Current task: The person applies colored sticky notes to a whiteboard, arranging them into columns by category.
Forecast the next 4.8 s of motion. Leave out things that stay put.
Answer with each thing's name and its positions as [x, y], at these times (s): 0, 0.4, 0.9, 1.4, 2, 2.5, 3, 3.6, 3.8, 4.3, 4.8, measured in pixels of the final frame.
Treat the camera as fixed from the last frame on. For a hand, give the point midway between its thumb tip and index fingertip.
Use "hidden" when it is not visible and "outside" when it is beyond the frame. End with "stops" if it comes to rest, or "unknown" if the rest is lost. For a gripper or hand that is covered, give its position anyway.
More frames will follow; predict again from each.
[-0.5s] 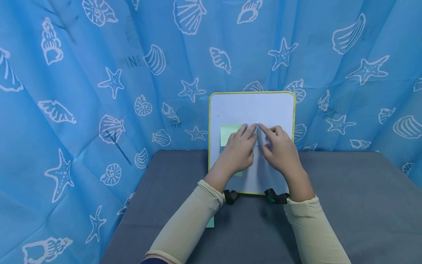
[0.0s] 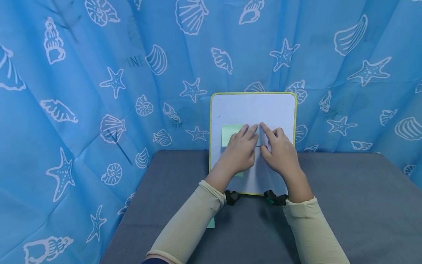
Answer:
narrow blue sticky note pad: hidden hidden hidden hidden [307, 221] [307, 221] [308, 221] [308, 220] [307, 220] [300, 217] [298, 217]
left hand: [261, 140] [261, 140] [263, 140] [262, 143] [270, 167] [289, 200] [301, 218] [304, 223] [304, 223] [302, 223] [301, 223]
right hand: [267, 133] [267, 133] [270, 134] [270, 134] [278, 146] [302, 198] [308, 219] [310, 221] [310, 222] [304, 217] [301, 219]

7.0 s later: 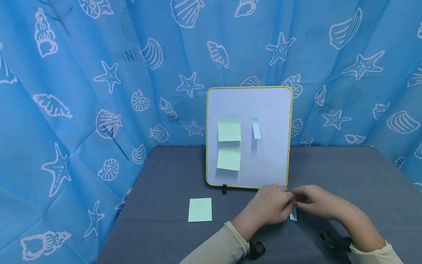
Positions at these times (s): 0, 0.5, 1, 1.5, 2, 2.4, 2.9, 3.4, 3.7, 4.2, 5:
left hand: [294, 206] [302, 214] [299, 223] [299, 224] [298, 221] stops
right hand: [294, 205] [297, 203] [297, 203] [298, 203] [298, 202] [298, 203] [298, 202] [301, 201] stops

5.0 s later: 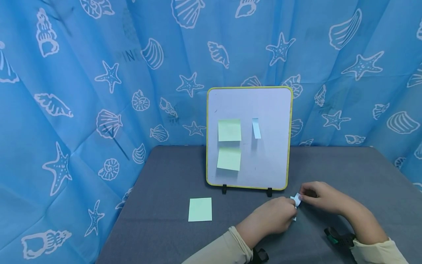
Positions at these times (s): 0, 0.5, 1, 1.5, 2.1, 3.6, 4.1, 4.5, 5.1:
narrow blue sticky note: [297, 199] [297, 199] [298, 200] [297, 199] [297, 197] [297, 195] [297, 193] [298, 191] [300, 187]
right hand: [303, 200] [303, 200] [303, 199] [304, 198] [304, 195] [305, 192] [306, 189] [307, 186] [311, 181]

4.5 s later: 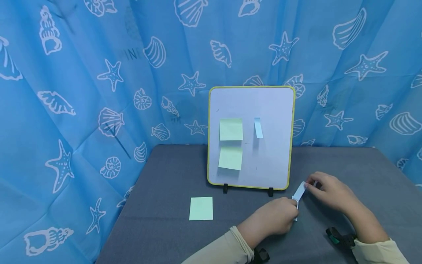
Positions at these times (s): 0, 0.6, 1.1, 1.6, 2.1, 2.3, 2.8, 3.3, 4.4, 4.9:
narrow blue sticky note: [299, 191] [302, 187] [307, 177] [309, 171] [304, 169] [301, 169] [290, 166] [274, 159] [257, 151] [257, 152]
left hand: [299, 219] [299, 220] [297, 222] [297, 222] [293, 208] [287, 198] [271, 177] [262, 164] [251, 153] [252, 155]
right hand: [308, 187] [313, 181] [317, 178] [319, 174] [315, 173] [312, 173] [301, 170] [285, 163] [268, 152] [266, 154]

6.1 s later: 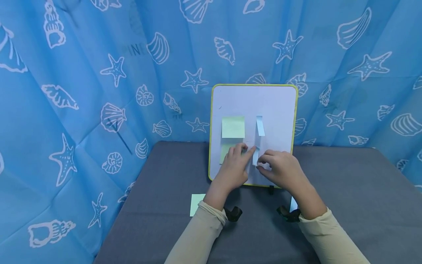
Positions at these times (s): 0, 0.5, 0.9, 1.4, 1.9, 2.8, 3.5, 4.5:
right hand: [262, 166] [263, 158] stops

